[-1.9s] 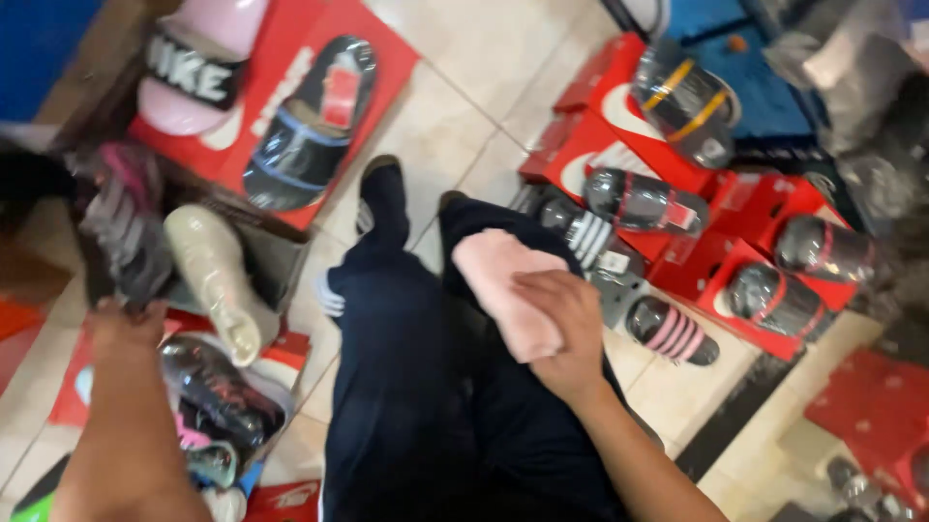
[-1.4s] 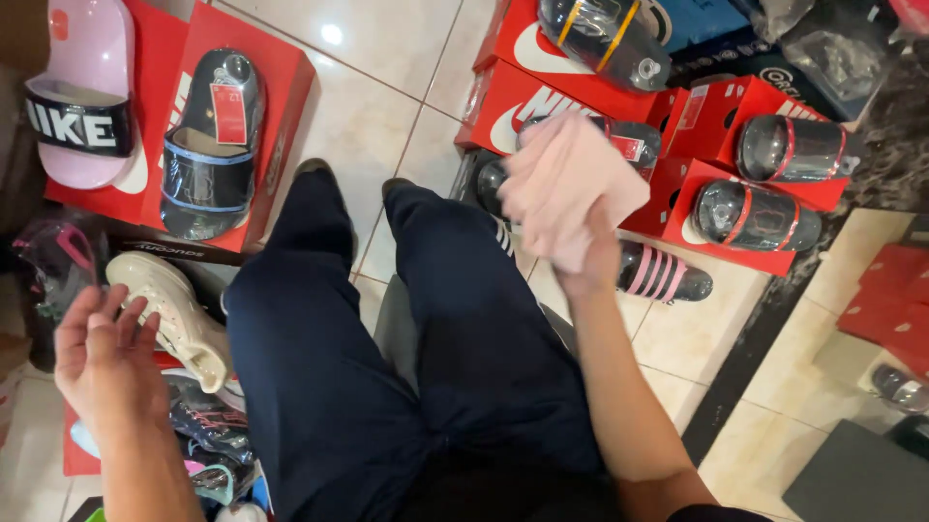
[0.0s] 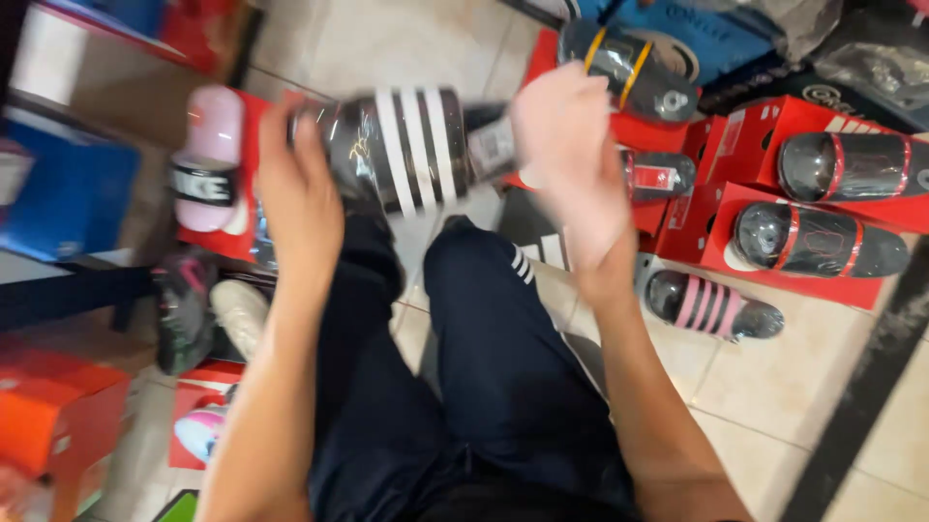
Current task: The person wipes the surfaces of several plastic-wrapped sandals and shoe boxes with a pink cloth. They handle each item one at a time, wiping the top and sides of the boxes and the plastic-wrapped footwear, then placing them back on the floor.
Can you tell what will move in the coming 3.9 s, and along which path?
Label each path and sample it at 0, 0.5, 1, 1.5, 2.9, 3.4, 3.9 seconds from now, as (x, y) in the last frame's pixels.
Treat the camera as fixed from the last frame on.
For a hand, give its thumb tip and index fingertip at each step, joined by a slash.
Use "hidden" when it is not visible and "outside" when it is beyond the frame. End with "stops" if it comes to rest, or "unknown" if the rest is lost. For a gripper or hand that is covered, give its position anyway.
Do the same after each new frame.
pink cloth: (569, 145) (286, 420) (320, 419) (483, 276) (426, 360) (302, 471) (300, 441)
black slide with white stripes: (409, 149) (414, 336) (423, 348) (388, 355) (378, 400) (404, 376) (417, 370)
left hand: (308, 133)/(301, 99) (263, 413)/(257, 384) (295, 432)/(278, 394) (355, 456)/(307, 403) outside/(332, 471) (229, 452)/(239, 422) (249, 440)/(271, 411)
right hand: (570, 224)/(603, 151) (327, 439)/(264, 430) (337, 454)/(290, 424) (512, 319)/(506, 256) (453, 398)/(410, 360) (325, 521)/outside (328, 472)/(263, 476)

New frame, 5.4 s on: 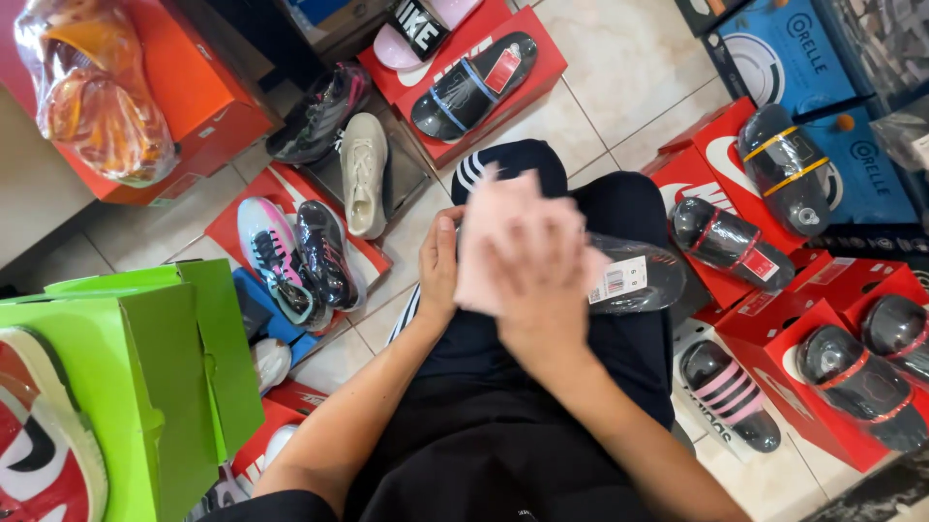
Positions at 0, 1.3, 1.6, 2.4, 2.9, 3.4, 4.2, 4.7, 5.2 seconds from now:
pink cloth: (520, 244) (725, 218) (716, 196) (753, 316) (721, 330) (657, 303) (856, 217) (529, 127) (626, 136)
black slide with white stripes: (598, 273) (542, 259) (434, 74) (454, 27) (446, 24) stops
black Adidas shoe box: (691, 294) (691, 294) (691, 294) (691, 294) (652, 280) (631, 228) (614, 183) (600, 165) (572, 163)
left hand: (444, 221)/(471, 213) (428, 205)/(438, 215) (366, 87)/(357, 96) (462, 17)/outside (620, 191)/(613, 186) (638, 173)/(624, 161) (492, 215)/(461, 176) (455, 170)/(440, 139) (459, 153)/(439, 130)
right hand: (506, 285)/(482, 242) (729, 267)/(752, 244) (736, 226)/(731, 212) (754, 317)/(777, 324) (697, 325)/(704, 325) (650, 289)/(643, 300) (804, 272)/(878, 172) (468, 163)/(536, 73) (582, 168)/(628, 108)

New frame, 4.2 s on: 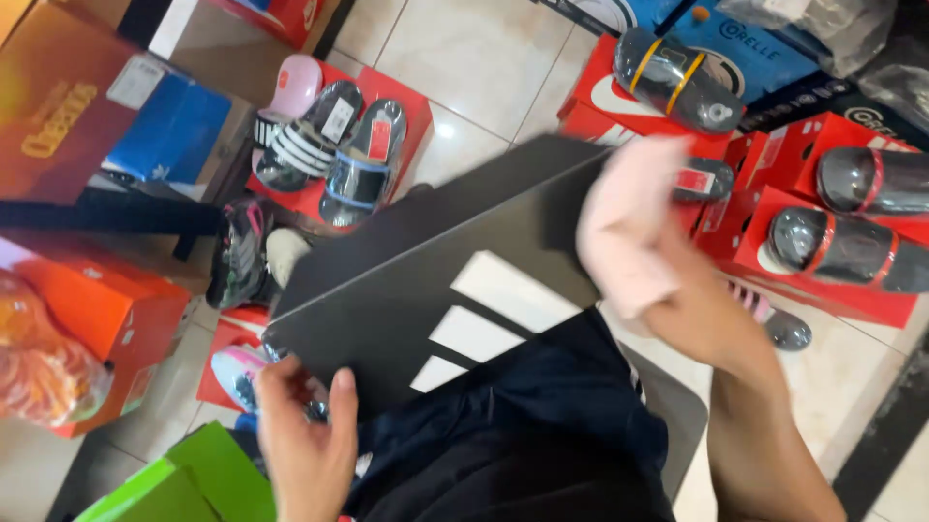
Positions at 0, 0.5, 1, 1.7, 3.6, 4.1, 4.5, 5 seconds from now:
pink cloth: (631, 225) (345, 280) (424, 245) (337, 408) (402, 392) (335, 355) (506, 256) (435, 293)
black Adidas shoe box: (443, 283) (453, 240) (434, 248) (498, 308) (400, 237) (432, 310) (408, 332) (412, 322)
left hand: (345, 380)/(303, 363) (313, 341)/(299, 310) (310, 323)/(302, 295) (385, 459)/(357, 393) (294, 349)/(318, 335) (249, 383)/(236, 326) (288, 376)/(251, 332) (277, 373)/(255, 330)
right hand: (622, 290)/(623, 182) (320, 330)/(315, 247) (410, 285)/(407, 228) (331, 451)/(286, 378) (463, 446)/(415, 392) (350, 404)/(314, 339) (471, 318)/(472, 246) (433, 354)/(399, 293)

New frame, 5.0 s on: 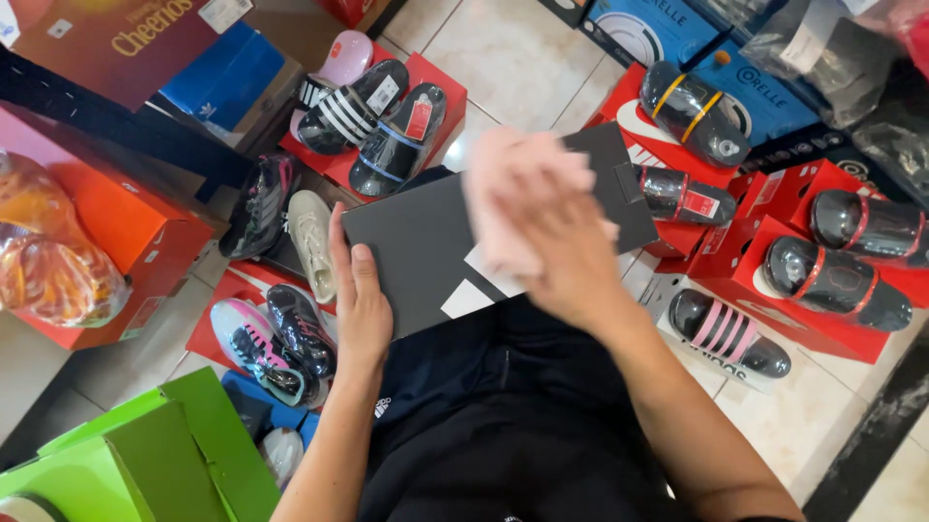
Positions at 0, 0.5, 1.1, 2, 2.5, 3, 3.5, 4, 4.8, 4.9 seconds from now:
pink cloth: (523, 200) (486, 239) (629, 253) (648, 204) (636, 283) (809, 350) (810, 287) (750, 216) (582, 220) (559, 266)
black Adidas shoe box: (486, 232) (506, 224) (661, 219) (368, 185) (404, 248) (416, 259) (427, 246) stops
black slide with red trim: (679, 196) (679, 196) (679, 196) (679, 196) (679, 196) (679, 196) (679, 196) (697, 225) (669, 225) (619, 267)
left hand: (360, 246)/(340, 207) (393, 260)/(360, 248) (588, 286)/(494, 235) (277, 317)/(278, 292) (374, 280)/(358, 304) (388, 302)/(380, 297) (463, 228)/(453, 223) (626, 224)/(617, 221) (526, 212)/(518, 194) (490, 257)/(492, 243)
right hand: (503, 263)/(492, 191) (492, 297)/(464, 248) (612, 311)/(617, 246) (672, 240)/(685, 207) (668, 294)/(665, 273) (862, 374)/(841, 342) (850, 288)/(824, 281) (726, 231)/(763, 215) (571, 258)/(560, 211) (557, 303)/(539, 261)

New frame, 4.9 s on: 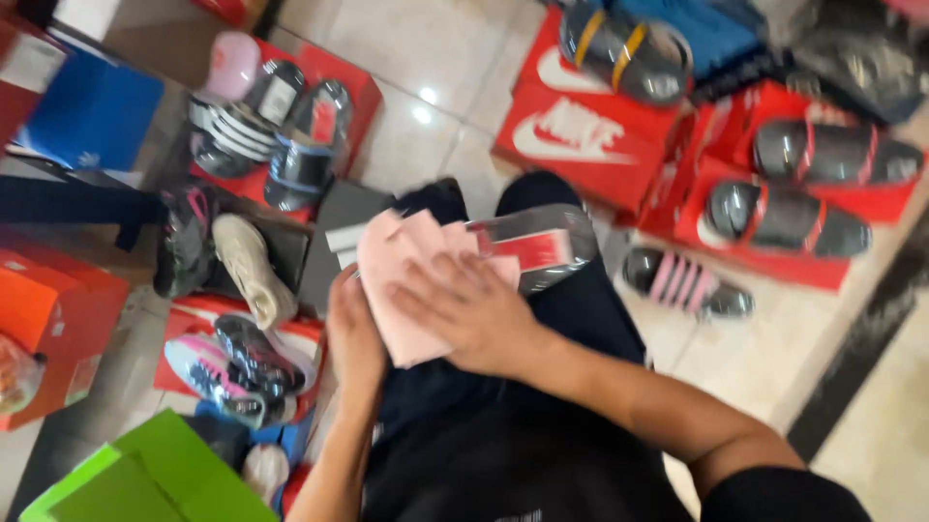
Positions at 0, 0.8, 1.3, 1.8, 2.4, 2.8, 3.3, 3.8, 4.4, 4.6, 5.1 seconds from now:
pink cloth: (421, 283) (515, 267) (499, 350) (401, 359) (434, 348) (437, 327) (460, 283) (417, 349) (671, 191) (662, 204) (696, 173)
black slide with red trim: (501, 258) (430, 360) (469, 433) (472, 298) (450, 323) (466, 317) (455, 331) (472, 296) (325, 245) (324, 250) (308, 251)
left hand: (360, 278)/(365, 259) (359, 394)/(352, 346) (431, 518)/(428, 471) (317, 373)/(352, 355) (328, 369)/(360, 348) (342, 361)/(374, 341) (357, 376)/(381, 358) (344, 372)/(380, 358) (279, 296)/(296, 293) (286, 308)/(303, 307) (409, 156)/(409, 141)
right hand: (426, 324)/(395, 283) (518, 318)/(509, 259) (521, 378)/(509, 347) (396, 403)/(364, 380) (449, 379)/(419, 364) (442, 373)/(415, 340) (472, 342)/(458, 292) (435, 383)/(396, 373) (698, 212)/(679, 191) (688, 214)/(671, 205) (705, 177)/(708, 167)

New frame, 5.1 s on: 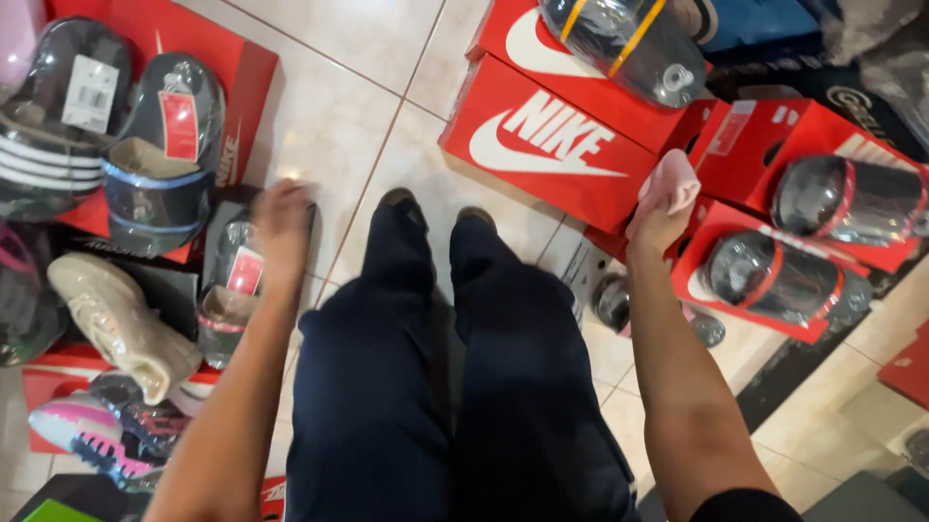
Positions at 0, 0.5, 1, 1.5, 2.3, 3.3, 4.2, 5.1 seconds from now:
pink cloth: (668, 188) (626, 184) (566, 153) (599, 507) (543, 478) outside outside (538, 440)
red Nike shoe box: (549, 145) (508, 145) (358, 163) outside outside outside outside outside
left hand: (299, 207)/(294, 182) (428, 152)/(406, 122) (195, 244)/(136, 194) outside outside outside outside outside
right hand: (679, 196)/(683, 183) (608, 178)/(640, 168) (533, 157)/(564, 154) outside/(639, 491) (493, 496)/(520, 476) outside outside (510, 487)/(544, 454)

